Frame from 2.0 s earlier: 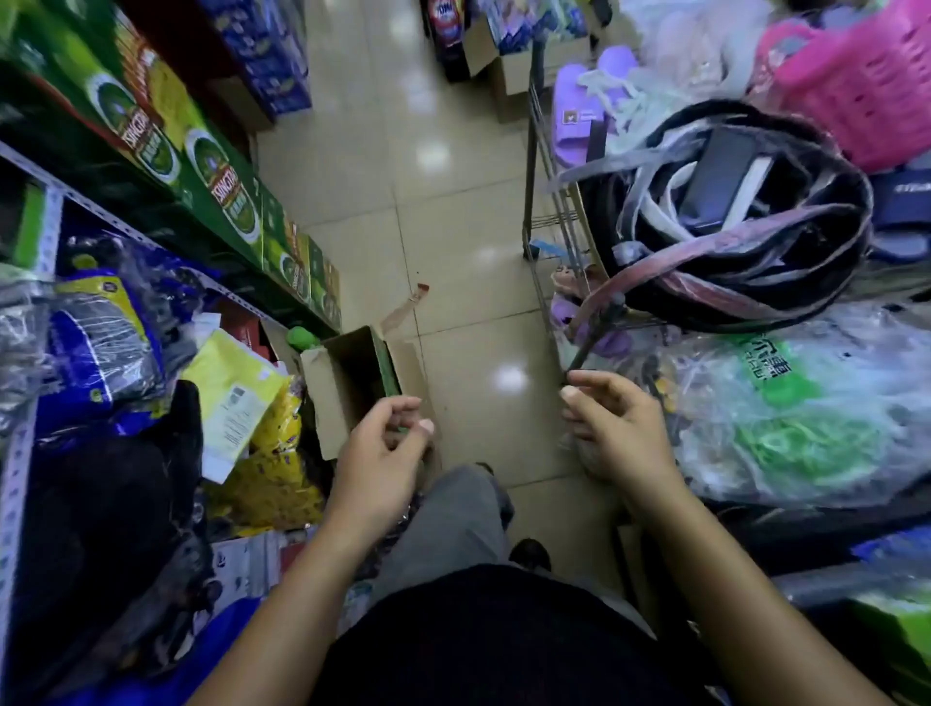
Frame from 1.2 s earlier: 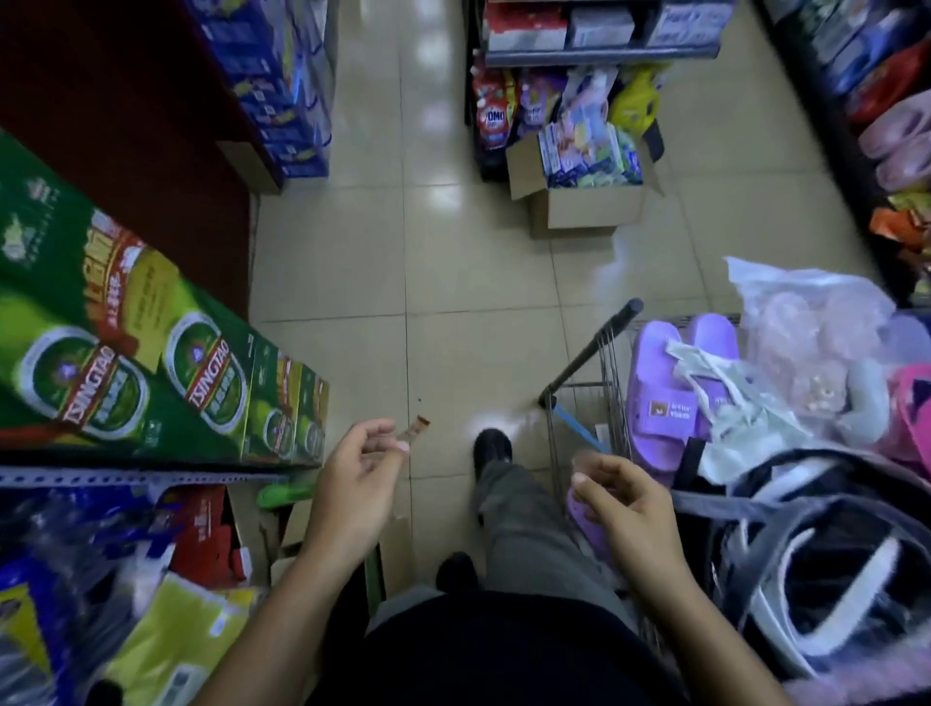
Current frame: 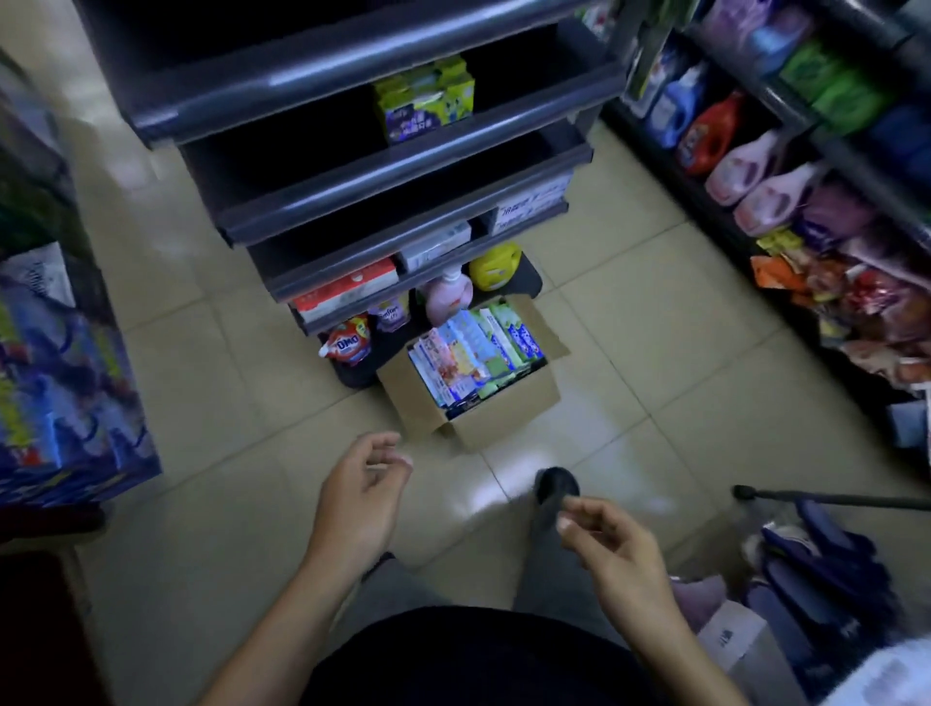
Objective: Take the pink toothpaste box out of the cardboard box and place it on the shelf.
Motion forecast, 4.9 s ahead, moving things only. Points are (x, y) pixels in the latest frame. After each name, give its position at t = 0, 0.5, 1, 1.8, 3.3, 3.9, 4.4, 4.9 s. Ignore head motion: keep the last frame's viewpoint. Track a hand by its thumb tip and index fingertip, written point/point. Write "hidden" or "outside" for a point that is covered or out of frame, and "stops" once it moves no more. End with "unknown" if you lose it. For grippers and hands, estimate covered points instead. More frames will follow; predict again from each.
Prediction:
blue and pink toothpaste box: hidden (506, 288) (474, 332) (495, 308) (577, 73) outside (574, 58) (558, 65)
blue and yellow toothpaste box: hidden (494, 297) (460, 342) (458, 338) (545, 147) (599, 57) (565, 128) (552, 120)
left hand: (401, 465)/(403, 444) (493, 369)/(493, 357) (475, 361)/(457, 358) (475, 357)/(452, 350) (518, 93)/(509, 97) outside (549, 87)/(541, 78) (538, 77)/(514, 71)
right hand: (558, 531)/(557, 511) (569, 318)/(566, 311) (481, 349)/(483, 333) (510, 325)/(505, 317) (623, 60)/(630, 45) outside (608, 55)/(606, 37) (605, 72)/(603, 41)

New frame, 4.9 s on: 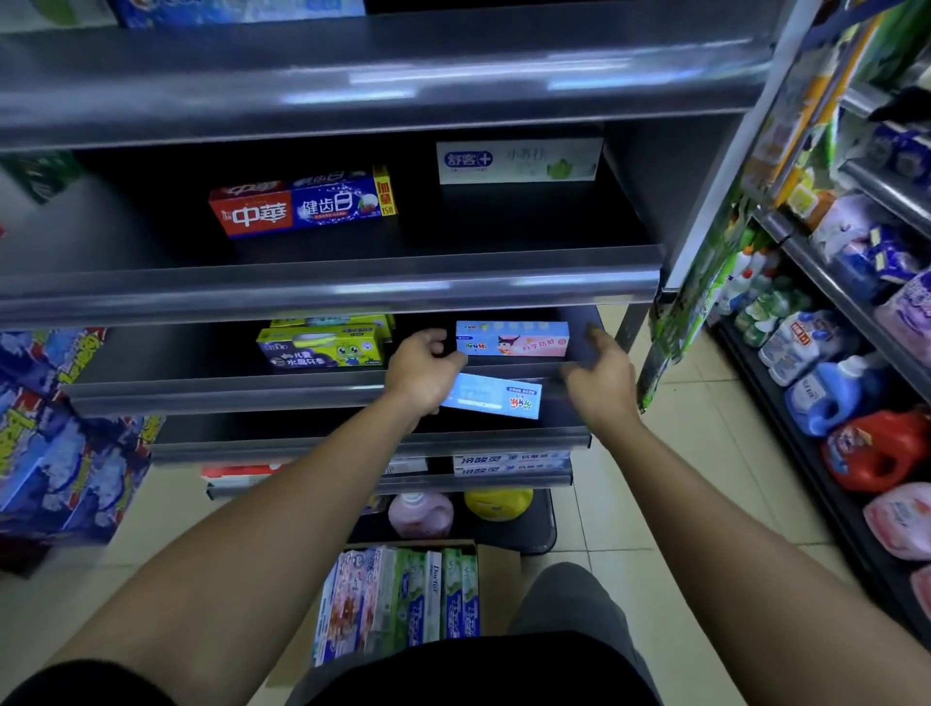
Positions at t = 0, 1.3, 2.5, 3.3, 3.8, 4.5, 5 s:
blue and yellow toothpaste box: (492, 395) (494, 382) (501, 321) (512, 292) hidden hidden hidden
pink penguin toothpaste box: hidden hidden hidden hidden (390, 631) (377, 600) (385, 616)
left hand: (461, 349)/(445, 332) (457, 387)/(433, 364) (463, 320)/(453, 307) (479, 301)/(451, 285) (405, 491)/(394, 471) (390, 613)/(373, 635) (379, 635)/(392, 625)
right hand: (569, 365)/(585, 327) (546, 407)/(553, 378) (549, 324)/(555, 316) (545, 310)/(573, 292) (470, 473)/(479, 456) (417, 614)/(415, 616) (392, 636)/(386, 616)

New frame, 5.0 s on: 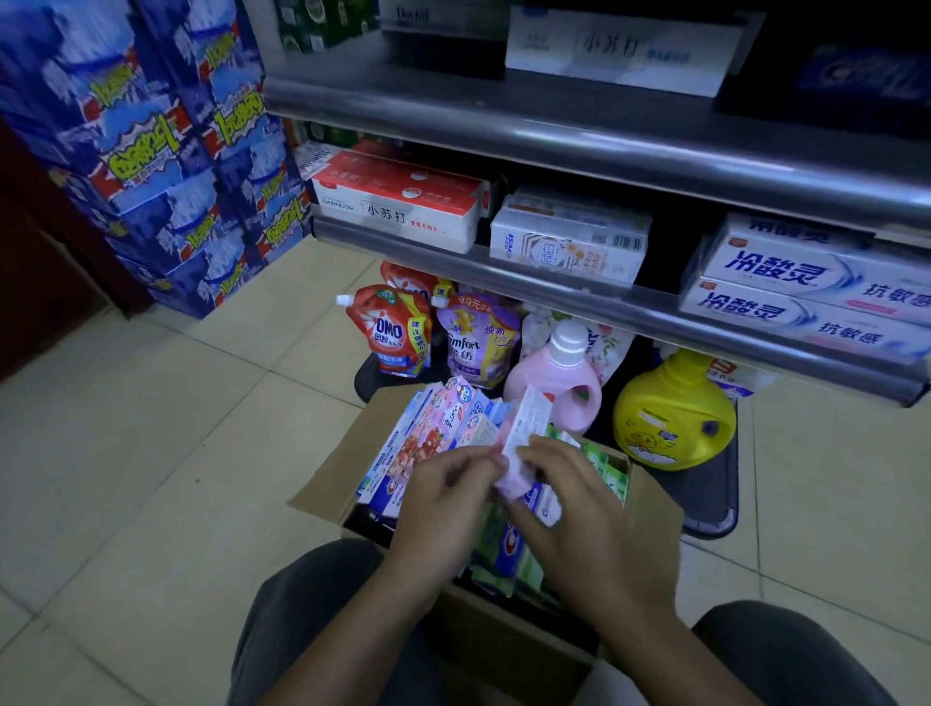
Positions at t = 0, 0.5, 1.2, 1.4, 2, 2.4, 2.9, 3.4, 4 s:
pink penguin toothpaste box: (521, 441) (555, 416) (768, 159) outside outside outside outside stops
pink penguin toothpaste box: (429, 437) (440, 429) (526, 243) (679, 155) outside outside outside hidden outside
left hand: (501, 463)/(520, 470) (437, 464)/(420, 473) (530, 135)/(571, 97) (748, 6)/outside outside outside outside unknown
right hand: (507, 492)/(512, 451) (600, 432)/(598, 426) (896, 162)/(908, 126) outside outside outside outside outside unknown

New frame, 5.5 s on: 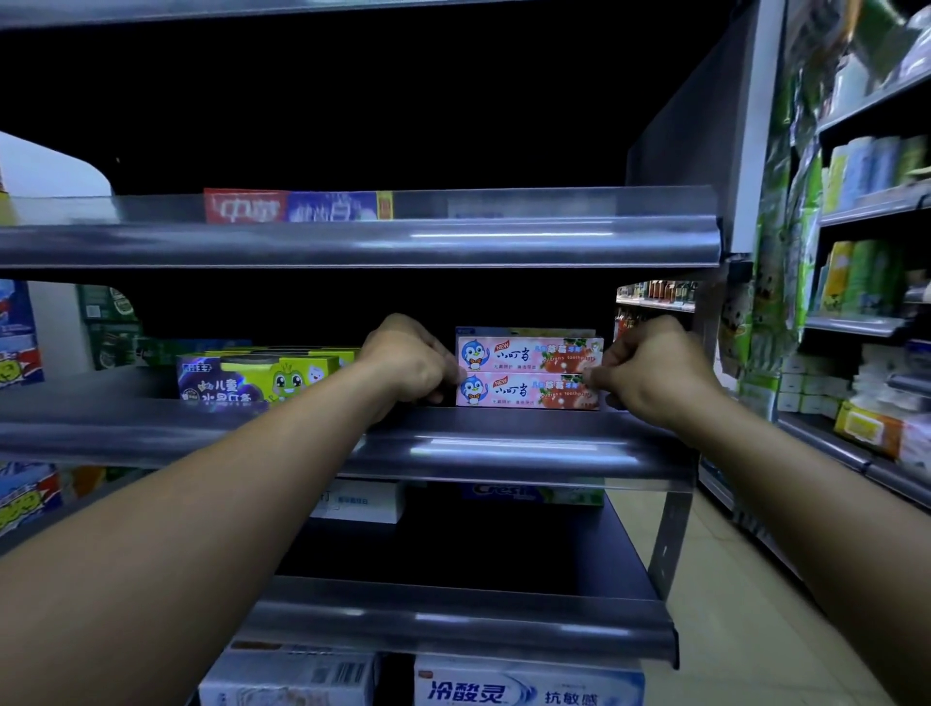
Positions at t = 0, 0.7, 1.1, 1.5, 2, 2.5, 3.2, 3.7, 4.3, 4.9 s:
pink penguin toothpaste box: hidden outside outside outside outside outside outside outside (487, 488) (539, 353)
pink penguin toothpaste box: hidden outside outside outside outside outside outside outside (363, 658) (446, 454)
left hand: (465, 383)/(453, 379) outside outside outside outside outside outside outside (369, 510)/(406, 483) (452, 344)/(451, 361)
right hand: (578, 377)/(609, 385) (401, 702)/(400, 702) outside outside outside outside outside outside (567, 512)/(586, 437) (589, 368)/(608, 338)

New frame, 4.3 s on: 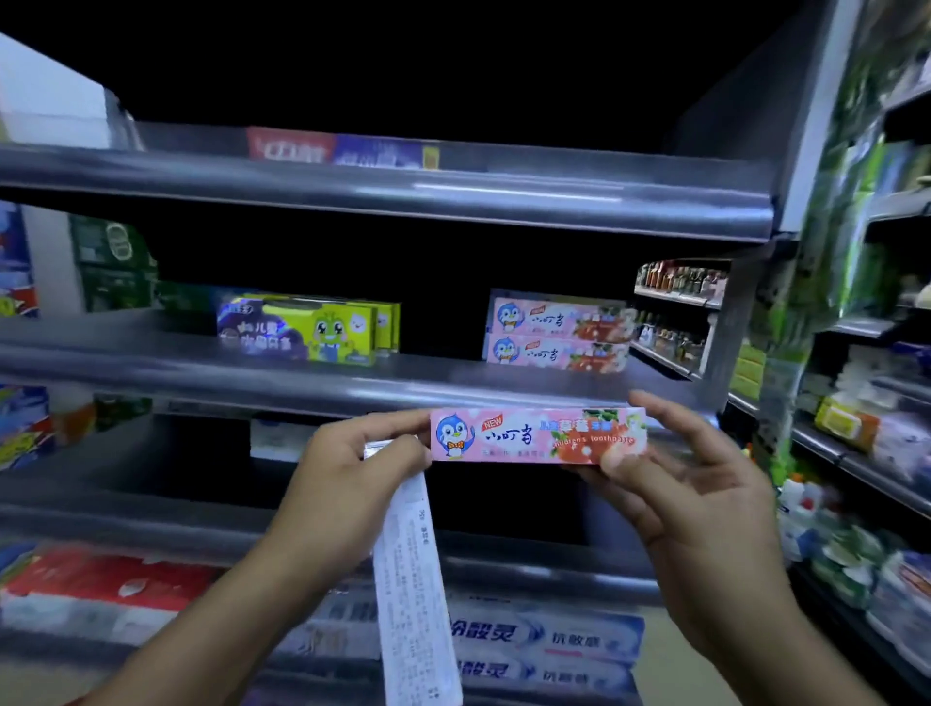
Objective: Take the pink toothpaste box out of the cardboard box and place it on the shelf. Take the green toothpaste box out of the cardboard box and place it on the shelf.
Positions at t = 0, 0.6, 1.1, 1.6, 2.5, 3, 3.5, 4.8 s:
pink penguin toothpaste box: (538, 435) (581, 318) (561, 359) stops
pink penguin toothpaste box: (413, 582) (484, 408) (479, 410) (486, 402) (541, 459) (497, 349) (560, 291) hidden
left hand: (418, 452)/(461, 426) (500, 303)/(495, 319) (492, 330)/(488, 338) (446, 315)/(461, 311) (549, 412)/(556, 395) (474, 335)/(460, 314) (493, 289)/(483, 284) outside
right hand: (619, 458)/(635, 393) (625, 336)/(648, 308) (625, 350)/(613, 341) (559, 435)/(565, 362) (584, 344)/(553, 336) (559, 429)/(551, 403) (621, 302)/(640, 294) outside

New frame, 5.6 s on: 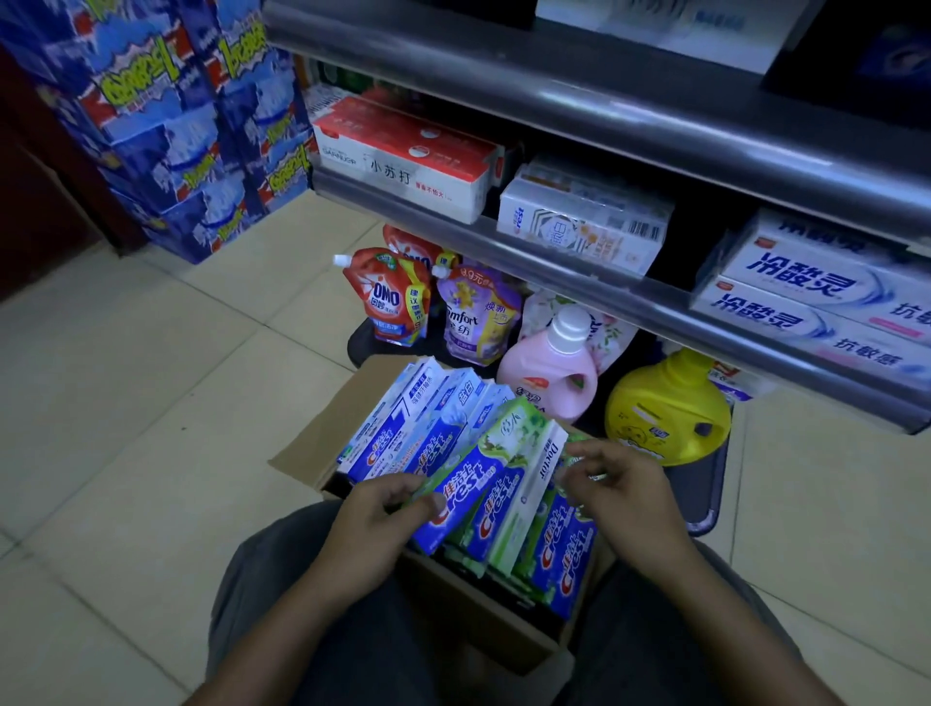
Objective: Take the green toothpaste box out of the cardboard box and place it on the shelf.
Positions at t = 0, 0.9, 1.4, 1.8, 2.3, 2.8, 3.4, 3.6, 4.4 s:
green Crest toothpaste box: (477, 475) (653, 455) (681, 418) (825, 284) outside outside outside stops
green Crest toothpaste box: (493, 509) (497, 489) (493, 462) (576, 368) (823, 246) (866, 267) (910, 185) outside outside
left hand: (446, 496)/(447, 507) (504, 545)/(477, 499) (482, 482)/(464, 453) (553, 283)/(562, 224) outside outside outside outside (914, 96)/(912, 44)
right hand: (559, 473)/(561, 451) (752, 463)/(741, 436) (784, 440)/(780, 408) outside outside outside outside outside outside

